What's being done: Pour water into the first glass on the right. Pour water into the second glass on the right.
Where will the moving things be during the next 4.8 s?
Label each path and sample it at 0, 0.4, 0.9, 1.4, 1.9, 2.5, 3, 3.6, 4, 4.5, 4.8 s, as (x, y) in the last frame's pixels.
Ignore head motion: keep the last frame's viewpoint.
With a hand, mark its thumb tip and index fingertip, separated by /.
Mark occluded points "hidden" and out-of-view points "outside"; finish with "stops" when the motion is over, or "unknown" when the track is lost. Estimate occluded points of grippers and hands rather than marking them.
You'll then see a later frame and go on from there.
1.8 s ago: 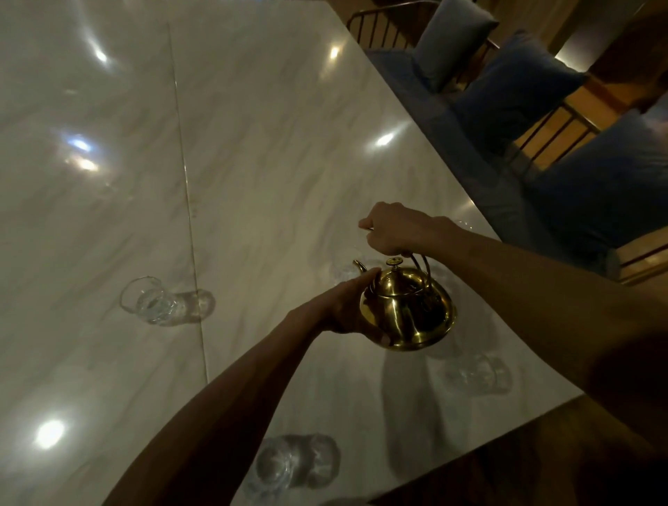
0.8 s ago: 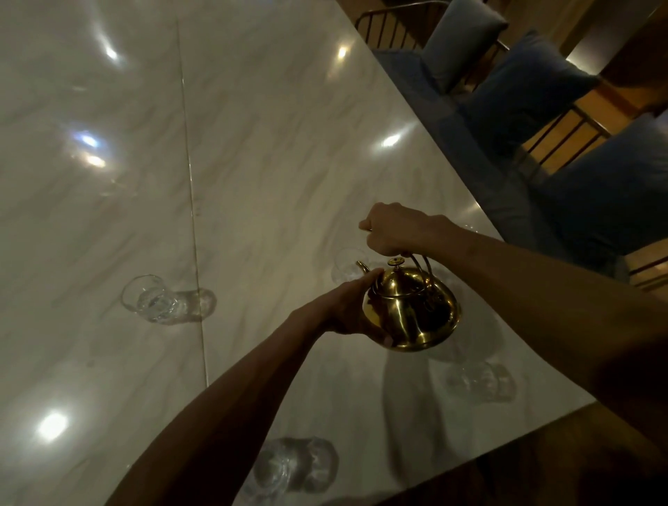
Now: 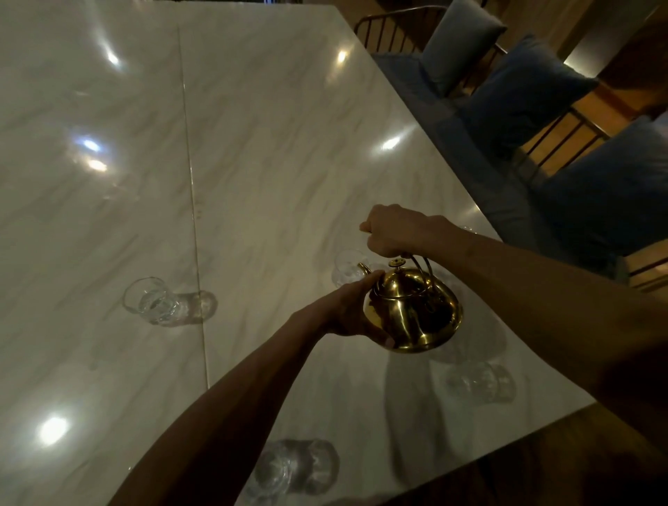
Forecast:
gold metal kettle: (412, 308) (413, 308) (413, 309) (413, 309) (413, 329) (467, 478) outside outside outside outside (567, 505)
left hand: (394, 342)/(390, 275) (390, 341)/(390, 274) (391, 342)/(389, 275) (390, 341)/(389, 275) (384, 358)/(400, 285) outside/(450, 378) outside/(519, 481) outside/(539, 450) outside/(531, 439) outside/(530, 433) outside/(532, 432)
right hand: (368, 238)/(366, 221) (369, 238)/(366, 221) (369, 238)/(365, 222) (366, 239)/(363, 222) (397, 246)/(386, 220) (473, 354)/(470, 311) (566, 469)/(556, 408) (561, 419)/(548, 374) (529, 402)/(524, 361) (527, 396)/(517, 360) (526, 391)/(517, 361)

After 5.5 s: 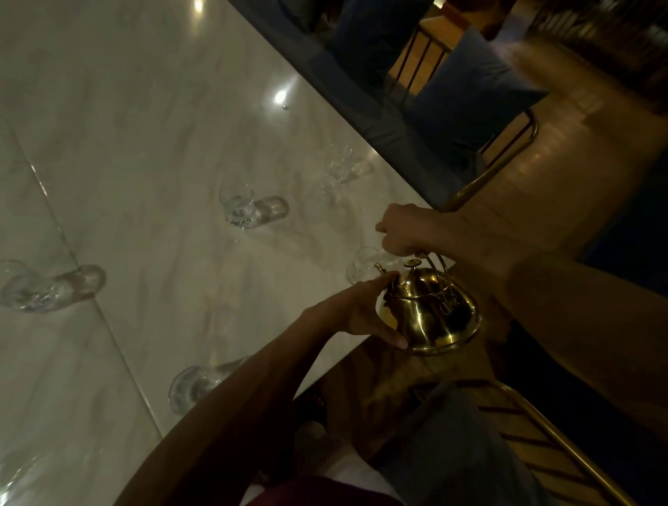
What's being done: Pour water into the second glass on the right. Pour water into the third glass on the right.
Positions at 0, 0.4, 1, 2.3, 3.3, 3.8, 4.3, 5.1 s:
gold metal kettle: (428, 310) (428, 311) (432, 311) (437, 304) (435, 215) (424, 168) (417, 151) (407, 142)
left hand: (401, 342)/(400, 273) (402, 343)/(397, 274) (404, 342)/(400, 276) (416, 337)/(408, 263) (417, 242)/(416, 174) (410, 194)/(401, 140) (407, 177)/(388, 131) (405, 166)/(371, 134)
right hand: (387, 241)/(384, 231) (387, 242)/(382, 229) (389, 242)/(384, 231) (403, 235)/(390, 210) (422, 140)/(408, 110) (393, 115)/(384, 100) (378, 109)/(364, 98) (359, 111)/(342, 99)

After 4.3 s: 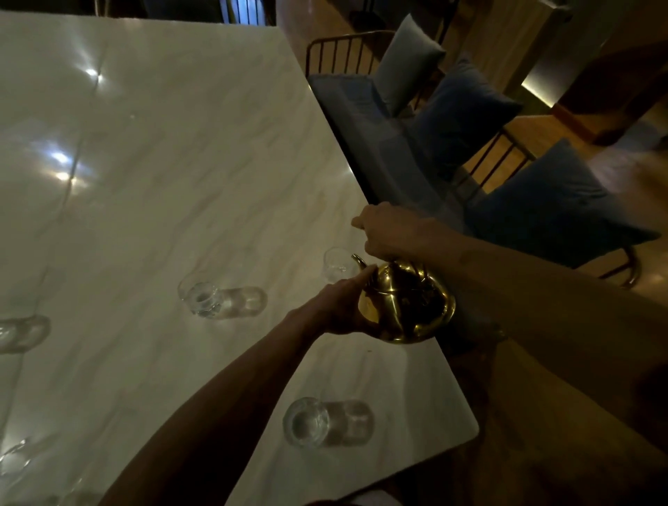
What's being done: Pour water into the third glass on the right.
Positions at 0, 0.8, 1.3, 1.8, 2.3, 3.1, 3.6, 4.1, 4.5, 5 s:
gold metal kettle: (406, 300) (400, 282) (397, 278) (397, 276) (399, 274) (402, 271) (400, 270) (398, 271) (387, 286) (351, 308)
left hand: (384, 330)/(381, 262) (385, 315)/(365, 257) (380, 309)/(365, 256) (380, 308)/(365, 254) (385, 306)/(366, 255) (382, 302)/(369, 254) (382, 302)/(364, 252) (380, 301)/(364, 251) (367, 315)/(360, 253) (329, 338)/(334, 266)
right hand: (363, 241)/(356, 221) (349, 233)/(338, 213) (348, 228)/(335, 210) (346, 226)/(336, 208) (348, 224)/(336, 208) (347, 222)/(338, 207) (346, 222)/(335, 206) (344, 221)/(333, 206) (347, 235)/(341, 215) (324, 251)/(312, 218)

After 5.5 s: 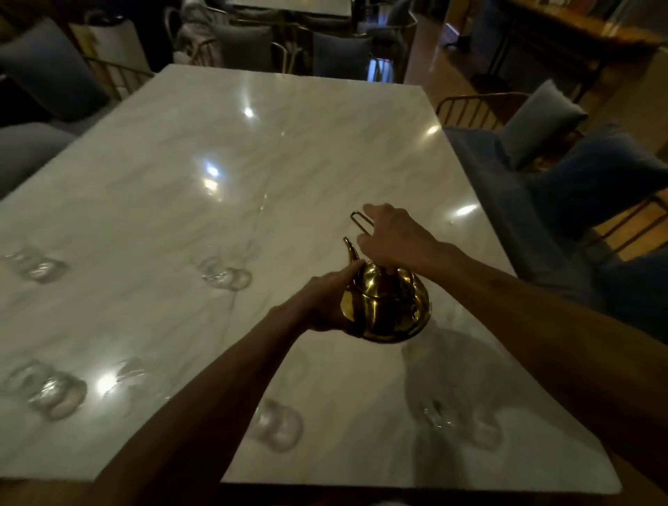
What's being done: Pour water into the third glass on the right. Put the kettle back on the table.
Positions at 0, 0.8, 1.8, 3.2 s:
gold metal kettle: (385, 300) (87, 312) (89, 323) (82, 411)
left hand: (363, 329)/(367, 256) (82, 351)/(63, 277) (84, 346)/(111, 295) (82, 438)/(135, 365)
right hand: (360, 235)/(362, 210) (4, 260)/(27, 245) (57, 268)/(79, 263) (63, 357)/(99, 355)

